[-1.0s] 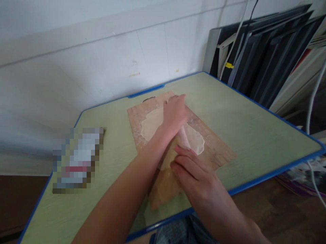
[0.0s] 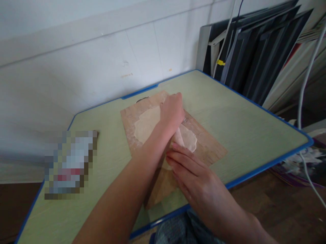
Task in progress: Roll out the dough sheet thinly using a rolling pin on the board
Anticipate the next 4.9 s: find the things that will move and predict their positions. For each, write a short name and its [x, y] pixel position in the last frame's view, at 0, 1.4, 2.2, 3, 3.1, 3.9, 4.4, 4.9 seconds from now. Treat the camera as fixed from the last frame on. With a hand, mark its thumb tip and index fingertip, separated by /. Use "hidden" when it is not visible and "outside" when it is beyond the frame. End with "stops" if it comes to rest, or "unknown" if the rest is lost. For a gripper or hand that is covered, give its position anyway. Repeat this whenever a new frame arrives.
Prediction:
wooden rolling pin: [177, 136] [170, 134] [179, 135] [174, 135] [178, 135] [188, 136] [177, 135] [178, 131]
left hand: [173, 105]/[181, 99] [169, 106]/[178, 102] [177, 107]/[185, 104] [169, 107]/[177, 98] [174, 106]/[181, 99] [191, 108]/[193, 106] [181, 107]/[187, 97] [174, 107]/[180, 100]
right hand: [176, 172]/[161, 163] [165, 175]/[154, 172] [178, 168]/[162, 167] [167, 176]/[156, 173] [176, 172]/[160, 170] [190, 166]/[172, 164] [169, 171]/[160, 166] [181, 167]/[172, 177]

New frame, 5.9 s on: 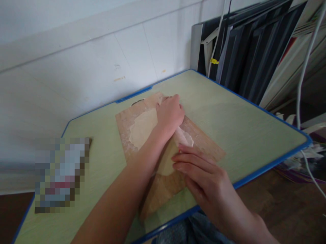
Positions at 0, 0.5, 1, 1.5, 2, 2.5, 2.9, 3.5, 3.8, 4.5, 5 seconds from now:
wooden rolling pin: [179, 136] [174, 137] [173, 138] [175, 139] [177, 138] [181, 137] [187, 136] [189, 138] [184, 137] [181, 138] [171, 135]
left hand: [177, 105]/[180, 101] [173, 109]/[176, 103] [173, 107]/[175, 104] [174, 108]/[177, 104] [178, 107]/[181, 104] [182, 109]/[184, 106] [190, 104]/[188, 101] [190, 107]/[191, 105] [186, 106]/[186, 103] [182, 109]/[185, 111] [161, 131]/[157, 124]
right hand: [183, 170]/[170, 172] [178, 174]/[162, 171] [174, 175]/[160, 176] [174, 174]/[161, 179] [177, 172]/[163, 174] [181, 170]/[165, 173] [188, 171]/[173, 171] [186, 172]/[171, 175] [183, 172]/[168, 176] [179, 174]/[167, 177] [208, 168]/[187, 163]

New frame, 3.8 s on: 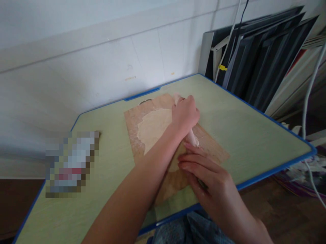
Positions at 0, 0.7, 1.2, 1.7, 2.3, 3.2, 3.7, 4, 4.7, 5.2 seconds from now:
wooden rolling pin: [190, 136] [187, 137] [178, 133] [173, 134] [166, 127] [164, 130] [183, 136] [181, 136] [175, 139] [175, 137]
left hand: [193, 108]/[193, 105] [189, 110]/[191, 112] [168, 130]/[164, 123] [155, 150]/[158, 142] [157, 162]/[166, 133] [163, 165]/[178, 147] [180, 190]/[201, 178] [186, 198]/[202, 180] [176, 195]/[190, 167] [182, 202]/[194, 175]
right hand: [188, 169]/[175, 171] [184, 170]/[173, 173] [212, 167]/[193, 160] [195, 125]/[184, 125] [152, 110]/[150, 102] [140, 118]/[136, 106] [166, 115]/[159, 107] [167, 113]/[161, 110] [161, 112]/[157, 107] [168, 110]/[162, 111]

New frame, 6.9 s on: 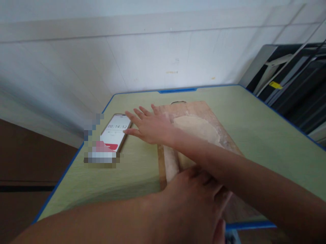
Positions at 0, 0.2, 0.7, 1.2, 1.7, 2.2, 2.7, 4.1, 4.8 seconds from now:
wooden rolling pin: [170, 156] [177, 156] [166, 158] [162, 160] [184, 154] [196, 142] [187, 128] [187, 121] [188, 123]
left hand: [230, 219]/[232, 187] [240, 215]/[237, 183] [240, 224]/[236, 190] [240, 232]/[234, 191] [169, 199]/[179, 169] [172, 151]/[170, 142] [176, 117]/[173, 114] [173, 109]/[174, 105] [177, 113]/[174, 113]
right hand: [123, 131]/[127, 110] [139, 125]/[142, 106] [119, 130]/[124, 106] [124, 129]/[127, 106] [197, 151]/[187, 140] [224, 146]/[216, 139] [197, 113]/[198, 103] [202, 107]/[200, 100] [200, 112]/[201, 102]

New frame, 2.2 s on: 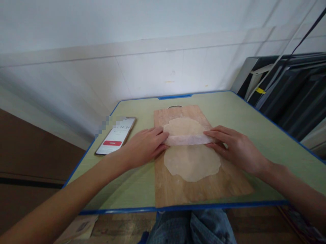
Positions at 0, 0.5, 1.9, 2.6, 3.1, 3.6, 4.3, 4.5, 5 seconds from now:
wooden rolling pin: [186, 139] [181, 128] [182, 123] [182, 124] [192, 147] [182, 123] [179, 118] [186, 134] [179, 119]
left hand: [166, 146]/[166, 140] [171, 119]/[170, 116] [169, 112]/[171, 109] [172, 116]/[171, 116] [186, 175]/[178, 141] [172, 111]/[171, 114] [169, 105]/[170, 104] [177, 137]/[169, 126] [170, 108]/[172, 103]
right hand: [209, 142]/[203, 137] [189, 115]/[191, 107] [194, 110]/[193, 104] [191, 115]/[194, 106] [219, 182]/[208, 149] [193, 119]/[191, 117] [192, 107]/[193, 107] [203, 145]/[203, 129] [193, 110]/[194, 109]

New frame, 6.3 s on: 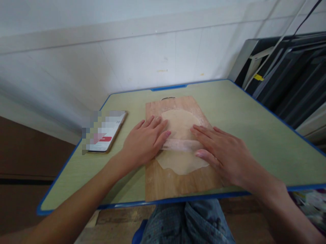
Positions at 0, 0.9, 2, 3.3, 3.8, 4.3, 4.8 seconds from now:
wooden rolling pin: [179, 145] [180, 163] [180, 164] [182, 155] [180, 151] [184, 168] [176, 127]
left hand: [168, 132]/[168, 123] [170, 177]/[162, 146] [175, 173]/[160, 146] [192, 177]/[169, 135] [186, 162]/[169, 133] [176, 206]/[164, 159] [163, 109]/[161, 107]
right hand: [195, 153]/[192, 133] [199, 203]/[193, 147] [205, 167]/[195, 155] [197, 156]/[198, 138] [196, 148]/[197, 133] [201, 194]/[199, 157] [184, 103]/[183, 102]

